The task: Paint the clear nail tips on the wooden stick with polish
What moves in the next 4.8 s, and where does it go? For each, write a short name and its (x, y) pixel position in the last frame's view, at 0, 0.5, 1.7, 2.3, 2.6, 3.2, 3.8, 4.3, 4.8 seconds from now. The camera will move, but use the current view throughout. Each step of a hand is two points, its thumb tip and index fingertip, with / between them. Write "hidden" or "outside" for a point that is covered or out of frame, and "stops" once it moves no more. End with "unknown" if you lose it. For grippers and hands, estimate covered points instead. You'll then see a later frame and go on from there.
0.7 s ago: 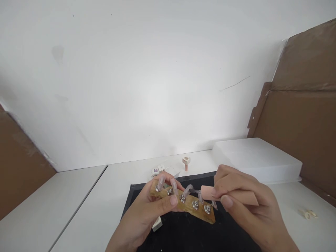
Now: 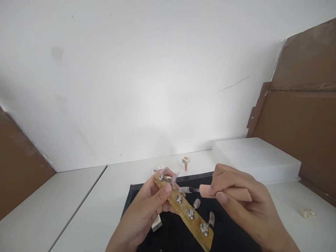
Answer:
pink nail polish brush cap: (220, 193) (221, 194) (220, 195) (218, 194) (219, 195) (221, 195) (219, 195) (226, 197) (217, 193)
left hand: (173, 180)/(174, 176) (171, 180)/(175, 174) (177, 182)/(180, 177) (179, 182)/(181, 176) (177, 183)/(179, 177) (174, 182)/(176, 176) (175, 181)/(178, 175) (173, 184)/(177, 177) (176, 180)/(179, 172)
right hand: (209, 190)/(212, 201) (213, 191)/(217, 208) (209, 189)/(213, 205) (210, 193)/(212, 203) (211, 191)/(211, 204) (213, 191)/(217, 207) (209, 192)/(212, 206) (214, 191)/(220, 209) (217, 194)/(211, 203)

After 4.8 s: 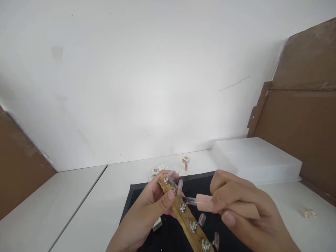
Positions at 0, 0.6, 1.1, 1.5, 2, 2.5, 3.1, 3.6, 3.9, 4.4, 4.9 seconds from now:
wooden stick with clear nail tips: (182, 212) (182, 216) (181, 211) (179, 217) (188, 215) (183, 219) (187, 218) (183, 215) stops
pink nail polish brush cap: (222, 206) (229, 208) (222, 208) (231, 205) (227, 209) (227, 209) (230, 208) (227, 210) stops
left hand: (177, 187)/(179, 177) (178, 189)/(180, 181) (176, 185)/(179, 178) (174, 192)/(177, 182) (183, 202)/(183, 182) (179, 207)/(178, 187) (183, 205)/(182, 187) stops
right hand: (221, 209)/(214, 217) (219, 200)/(225, 222) (214, 204)/(214, 219) (218, 199)/(226, 221) (223, 205)/(222, 225) (222, 194)/(221, 222) (218, 195)/(225, 226) (226, 200)/(223, 227) (226, 203)/(222, 227) (225, 203)/(217, 227) (224, 203)/(221, 227)

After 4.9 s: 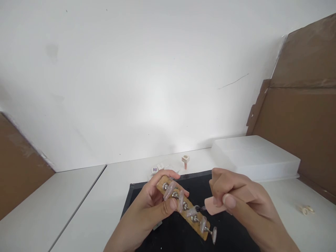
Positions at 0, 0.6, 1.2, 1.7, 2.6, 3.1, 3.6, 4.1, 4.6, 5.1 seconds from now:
wooden stick with clear nail tips: (183, 208) (181, 207) (182, 208) (183, 208) (184, 207) (181, 210) (183, 211) (183, 205) (171, 204) (169, 200)
pink nail polish brush cap: (224, 201) (222, 201) (224, 200) (225, 201) (225, 201) (229, 198) (226, 200) (225, 197) (225, 192) (216, 198)
left hand: (178, 197)/(179, 180) (176, 197)/(177, 180) (177, 199)/(178, 181) (178, 198)/(179, 180) (179, 198)/(179, 179) (177, 199)/(177, 180) (179, 198)/(178, 179) (179, 193)/(178, 175) (165, 183)/(168, 175) (161, 171)/(169, 175)
right hand: (219, 193)/(217, 218) (223, 194)/(221, 217) (221, 193)/(218, 218) (219, 193)/(214, 216) (219, 192)/(224, 218) (229, 193)/(220, 213) (216, 189)/(221, 215) (214, 187)/(226, 213) (226, 185)/(210, 184) (214, 188)/(208, 208)

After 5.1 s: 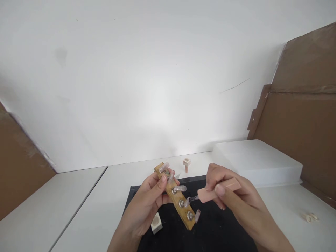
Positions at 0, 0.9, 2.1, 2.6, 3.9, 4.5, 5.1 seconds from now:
pink nail polish brush cap: (216, 190) (214, 192) (205, 186) (203, 187) (202, 191) (201, 192) (215, 183)
left hand: (168, 170)/(174, 174) (168, 170)/(175, 174) (169, 170)/(172, 170) (169, 171)/(172, 169) (169, 172)/(171, 168) (168, 173)/(171, 169) (157, 171)/(165, 171)
right hand: (214, 182)/(209, 199) (206, 182)/(206, 204) (205, 175)/(200, 184) (206, 175)/(199, 184) (202, 178)/(197, 188) (201, 178)/(196, 187) (220, 173)/(211, 179)

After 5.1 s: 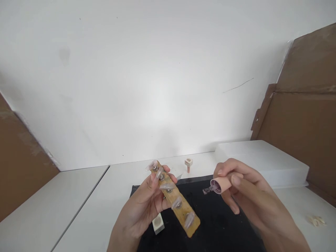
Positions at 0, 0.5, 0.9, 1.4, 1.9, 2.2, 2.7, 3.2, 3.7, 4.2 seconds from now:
wooden stick with clear nail tips: (173, 196) (175, 186) (176, 185) (175, 184) (174, 188) (175, 188) (177, 184) stops
pink nail polish brush cap: (223, 184) (226, 197) (224, 198) (229, 196) (228, 185) (217, 180) (221, 185) (222, 186) (223, 183) (220, 184)
left hand: (160, 170)/(168, 171) (164, 165)/(171, 166) (165, 163)/(172, 164) (164, 165)/(171, 164) (162, 166)/(169, 166) (163, 166)/(170, 165) stops
right hand: (228, 174)/(218, 180) (222, 206)/(223, 198) (223, 202)/(218, 207) (222, 197)/(217, 203) (229, 188)/(220, 182) (222, 176)/(215, 164) (226, 185)/(221, 163) (227, 184)/(223, 167) (226, 181)/(221, 171) (225, 183)/(218, 173)

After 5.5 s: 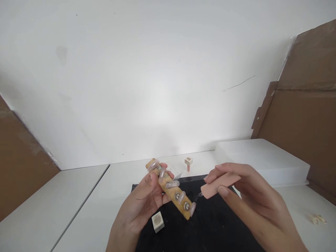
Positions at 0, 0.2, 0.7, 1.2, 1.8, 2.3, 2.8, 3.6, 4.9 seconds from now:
pink nail polish brush cap: (217, 186) (218, 190) (218, 191) (219, 189) (217, 189) (216, 188) (215, 188) (215, 190) (221, 192)
left hand: (156, 167)/(164, 166) (157, 166)/(165, 165) (157, 167)/(165, 165) (157, 169)/(164, 167) (158, 174)/(164, 169) (159, 176)/(166, 170) (159, 174)/(166, 170) (159, 175)/(166, 170) (156, 168)/(164, 165)
right hand: (221, 182)/(214, 174) (223, 186)/(215, 175) (222, 187)/(215, 175) (223, 186)/(215, 175) (220, 187)/(212, 175) (217, 185)/(209, 176) (219, 185)/(210, 176) (219, 187)/(208, 179) (222, 192)/(219, 186)

